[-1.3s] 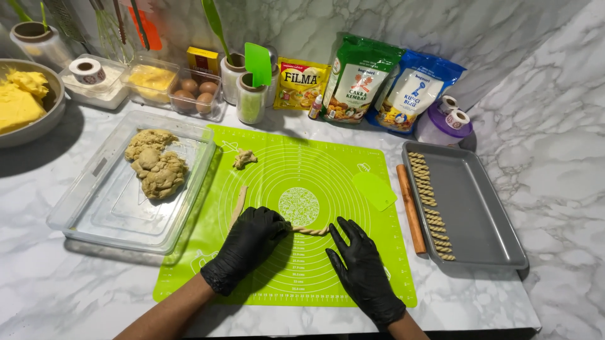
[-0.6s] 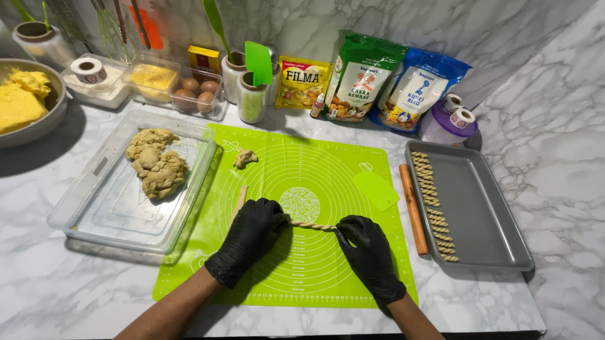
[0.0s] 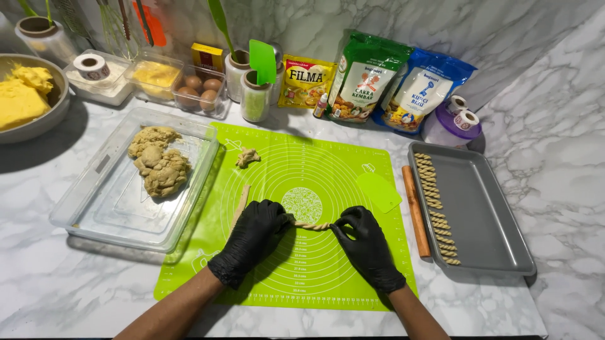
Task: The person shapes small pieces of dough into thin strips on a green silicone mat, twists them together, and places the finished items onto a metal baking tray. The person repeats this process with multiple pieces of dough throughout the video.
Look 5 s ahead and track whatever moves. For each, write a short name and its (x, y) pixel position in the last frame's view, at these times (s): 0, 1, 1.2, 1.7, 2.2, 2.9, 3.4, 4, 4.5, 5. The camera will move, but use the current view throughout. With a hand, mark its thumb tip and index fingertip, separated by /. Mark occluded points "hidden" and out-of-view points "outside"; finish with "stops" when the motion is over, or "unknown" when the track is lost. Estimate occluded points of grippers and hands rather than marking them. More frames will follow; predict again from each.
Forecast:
twisted dough rope: (311, 227) (301, 210) (302, 210) (305, 211) (305, 207) (307, 206) (314, 205) stops
green plastic dough scraper: (378, 192) (378, 192) (378, 192) (378, 192) (378, 192) (378, 192) (373, 189) (344, 196) (336, 203) (355, 228)
left hand: (287, 222)/(286, 221) (278, 208)/(274, 211) (281, 210)/(276, 213) (283, 212)/(280, 215) (278, 214)/(276, 216) (287, 219)/(283, 206) (320, 210)/(318, 204) (316, 210)/(312, 206) stops
right hand: (331, 228)/(337, 222) (320, 216)/(316, 188) (322, 214)/(316, 185) (324, 208)/(323, 201) (324, 206)/(325, 203) (347, 200)/(344, 180) (366, 195)/(381, 180) (340, 197)/(356, 180) (327, 201)/(335, 180) (337, 233)/(346, 214)

